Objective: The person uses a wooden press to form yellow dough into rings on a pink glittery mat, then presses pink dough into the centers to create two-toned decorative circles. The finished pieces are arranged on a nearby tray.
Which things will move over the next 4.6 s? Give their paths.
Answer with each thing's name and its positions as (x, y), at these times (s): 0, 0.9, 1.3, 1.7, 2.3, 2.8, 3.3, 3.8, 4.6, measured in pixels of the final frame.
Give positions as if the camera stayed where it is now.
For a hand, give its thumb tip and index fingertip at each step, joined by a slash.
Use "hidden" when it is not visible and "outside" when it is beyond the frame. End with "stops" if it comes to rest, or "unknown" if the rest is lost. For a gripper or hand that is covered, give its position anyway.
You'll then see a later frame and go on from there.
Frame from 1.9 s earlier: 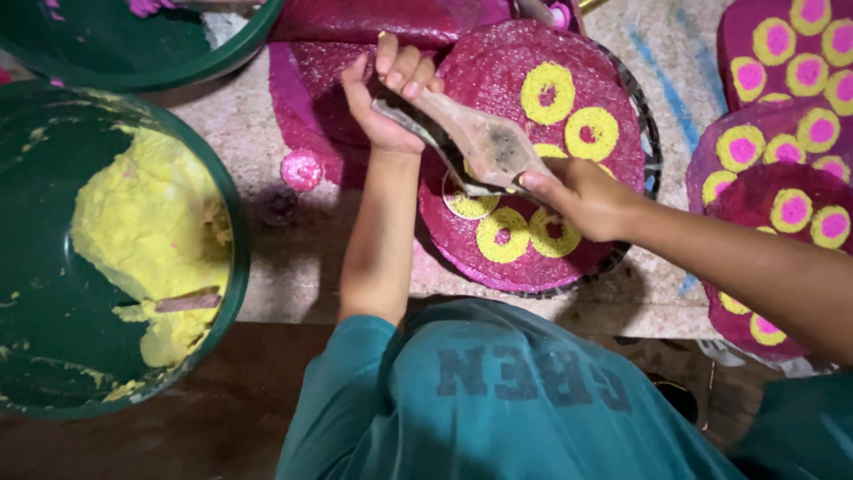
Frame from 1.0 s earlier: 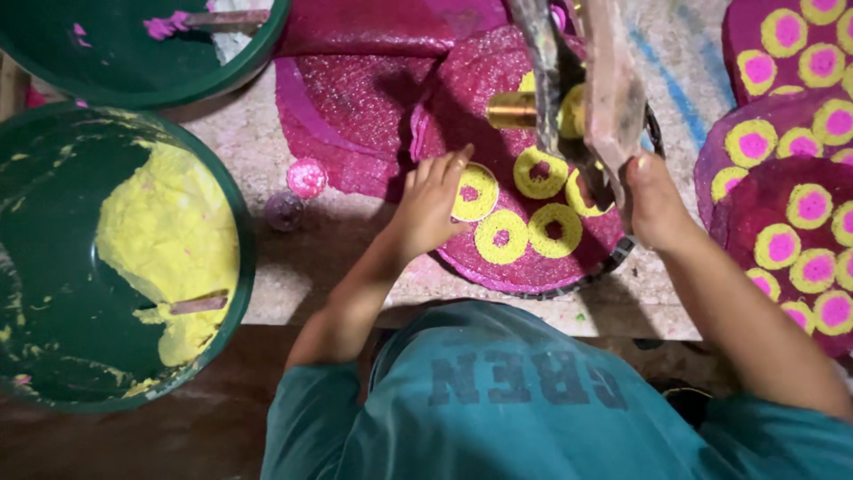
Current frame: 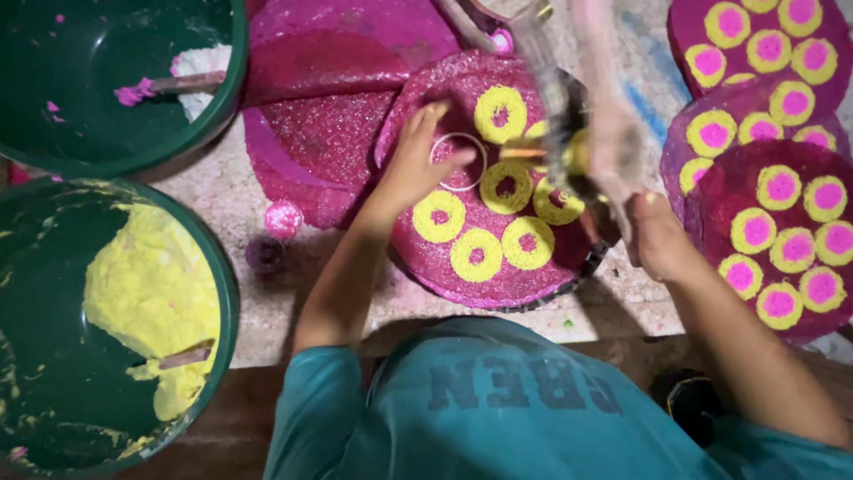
wooden dough press with brass nozzle, yellow-stained: (586, 149) (476, 134) (456, 139) (529, 84) (655, 139) (514, 272) (444, 468) (132, 474) outside
thin white guide ring: (457, 161) hidden hidden (458, 167) (450, 114) (437, 100) stops
wooden spatula with yellow dough: (179, 359) (179, 359) (179, 359) (179, 359) (179, 359) (179, 359) (179, 359) (179, 359) (62, 366)
left hand: (475, 155)/(452, 101) (371, 76)/(391, 96) (353, 78)/(370, 98) (430, 73)/(447, 57) (459, 154)/(433, 76) (520, 279)/(546, 199) (416, 452)/(418, 441) outside/(191, 459) (15, 438)/outside
right hand: (640, 190)/(594, 215) (510, 141)/(534, 154) (489, 150)/(506, 170) (578, 101)/(588, 124) (690, 198)/(629, 203) (568, 318)/(579, 266) outside/(513, 432) (207, 352)/(197, 347) (62, 369)/(71, 354)

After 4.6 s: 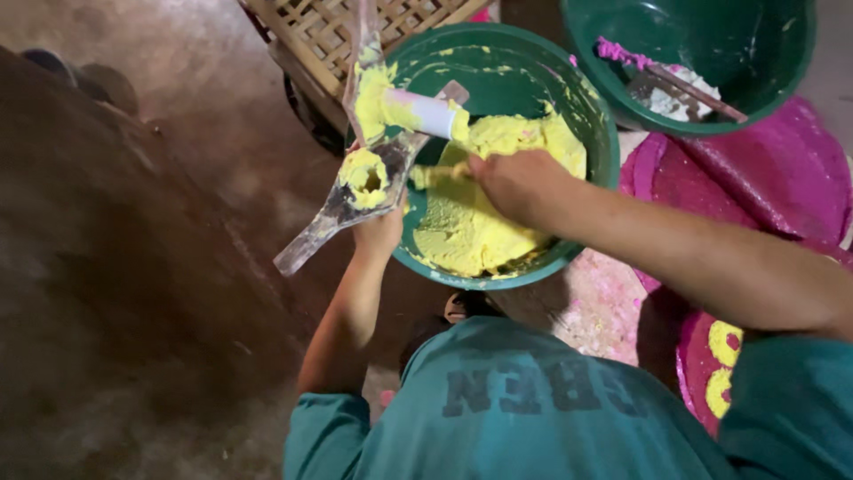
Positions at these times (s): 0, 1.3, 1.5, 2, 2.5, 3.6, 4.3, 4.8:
wooden dough press with brass nozzle, yellow-stained: (371, 160) (516, 204) (519, 229) (505, 216) (525, 217) (475, 126) (474, 115) (816, 396)
wooden spatula with yellow dough: (450, 173) (596, 204) (576, 248) (583, 240) (579, 233) (532, 215) (513, 275) (513, 275)
left hand: (404, 186)/(395, 160) (537, 228)/(533, 162) (534, 250)/(548, 197) (528, 210)/(522, 171) (538, 249)/(562, 182) (510, 140)/(492, 99) (497, 166)/(493, 142) (703, 366)/(719, 352)
right hand: (488, 185)/(488, 180) (659, 221)/(617, 208) (619, 274)/(613, 258) (619, 269)/(604, 239) (613, 258)/(618, 244) (582, 248)/(571, 225) (562, 247)/(550, 199) outside

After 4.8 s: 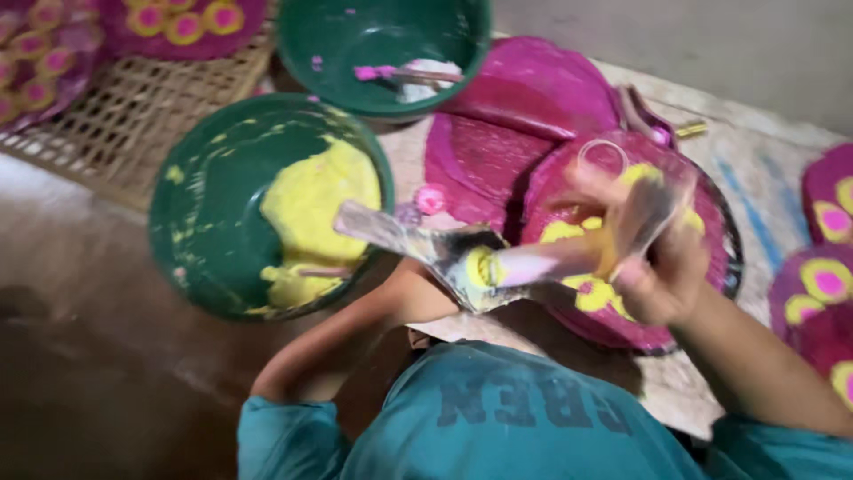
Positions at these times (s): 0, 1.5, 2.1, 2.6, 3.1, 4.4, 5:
wooden dough press with brass nozzle, yellow-stained: (513, 267) (716, 268) (671, 248) (624, 206) (610, 197) (591, 100) (572, 101)
wooden dough press with brass nozzle, pink-stained: (649, 128) (649, 128) (649, 128) (649, 128) (649, 128) (649, 128) (673, 127)
thin white guide ring: (602, 160) (602, 160) (602, 160) (602, 160) (602, 160) (570, 217) (483, 270)
round pink glittery mat with dough rings: (624, 240) (635, 253) (640, 262) stops
left hand: (474, 283)/(494, 264) (551, 271)/(535, 245) (599, 156)/(631, 132) (537, 128)/(556, 118) (529, 107)/(552, 111) (571, 251)/(556, 183) (488, 299)/(476, 251)
right hand: (618, 273)/(661, 178) (750, 344)/(700, 294) (730, 269)/(679, 295) (678, 219)/(644, 259) (655, 216)/(639, 234) (610, 132)/(650, 116) (666, 133)/(708, 134)

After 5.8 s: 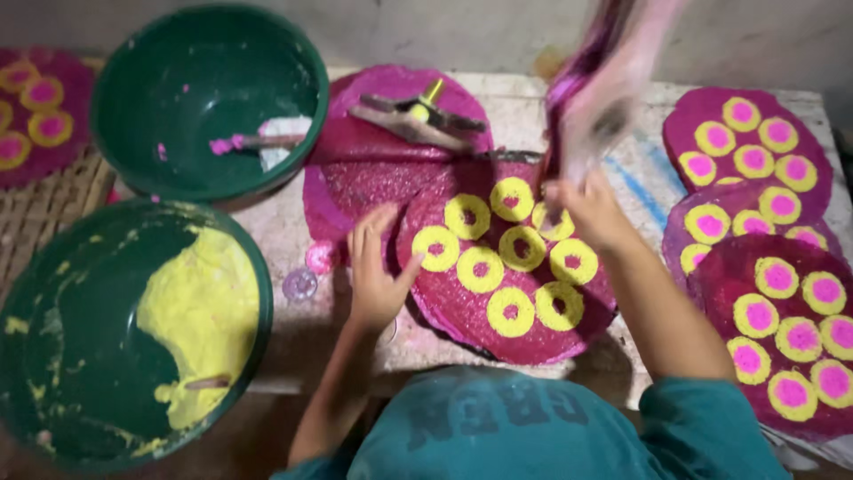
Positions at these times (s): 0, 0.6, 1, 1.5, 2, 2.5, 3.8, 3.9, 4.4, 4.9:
wooden dough press with brass nozzle, pink-stained: (596, 109) (480, 220) (451, 224) (501, 233) (504, 223) (486, 191) (532, 174) (534, 185) (556, 224) (565, 239)
left hand: (419, 257)/(390, 212) (358, 160)/(387, 173) (337, 170)/(365, 184) (395, 175)/(412, 185) (406, 164)/(428, 179) (391, 125)/(411, 141) (454, 111)/(475, 129) (454, 110)/(476, 129) (478, 156)/(494, 173) (469, 169)/(517, 187)
right hand: (548, 188)/(559, 154) (527, 230)/(531, 269) (486, 239)/(499, 265) (546, 246)/(551, 276) (541, 244)/(552, 269) (517, 211)/(525, 221) (560, 195)/(564, 195) (561, 202)/(557, 200) (585, 247)/(585, 249) (583, 263)/(578, 264)

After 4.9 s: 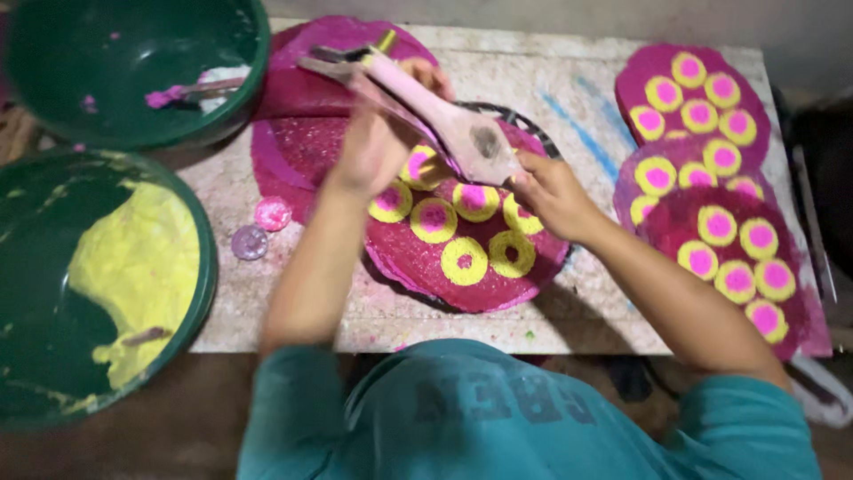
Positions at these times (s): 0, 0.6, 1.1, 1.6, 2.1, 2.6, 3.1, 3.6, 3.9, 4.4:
wooden dough press with brass nozzle, pink-stained: (477, 144) outside outside outside outside outside outside outside outside outside
wooden spatula with pink dough: (197, 91) (197, 91) (197, 91) (131, 98) (178, 67) (188, 111) (175, 57) (183, 82) (160, 115) (92, 98)
left hand: (368, 64)/(423, 87) (259, 464)/(275, 436) outside outside outside outside outside outside outside outside
right hand: (500, 172)/(500, 180) outside/(287, 446) outside (96, 91)/(101, 84) (116, 42)/(135, 48) (118, 118)/(129, 110) (115, 51)/(131, 53) (143, 88)/(146, 81) (99, 108)/(113, 101) outside

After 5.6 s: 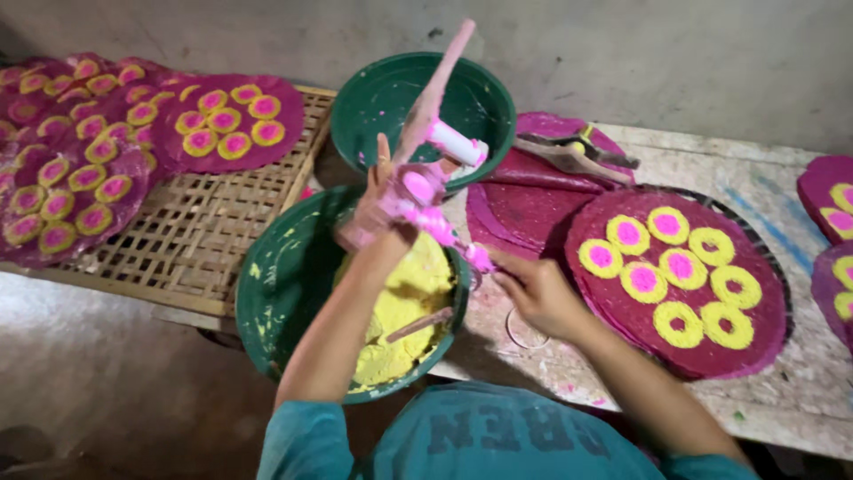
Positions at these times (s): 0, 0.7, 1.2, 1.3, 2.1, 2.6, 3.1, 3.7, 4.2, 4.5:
wooden dough press with brass nozzle, pink-stained: (411, 176) (585, 175) (584, 193) (594, 209) (672, 210) (641, 213) (627, 221) (596, 225) (582, 231) (585, 263)
wooden spatula with pink dough: (473, 256) (695, 181) (789, 229) (779, 230) (749, 229) (729, 232) (740, 210) (757, 227) (751, 221) (727, 263)
left hand: (429, 186)/(408, 148) (588, 233)/(588, 237) (595, 246)/(586, 231) (596, 263)/(583, 231) (700, 235)/(662, 166) (668, 240)/(640, 174) (651, 240)/(645, 191) (622, 241)/(611, 193) (584, 239)/(570, 199) (592, 280)/(601, 250)
right hand: (495, 278)/(488, 253) (716, 219)/(716, 187) (810, 261)/(783, 251) (819, 267)/(784, 251) (775, 263)/(774, 226) (759, 255)/(754, 221) (761, 250)/(757, 211) (783, 256)/(778, 220) (731, 244)/(718, 238) (670, 283)/(664, 262)

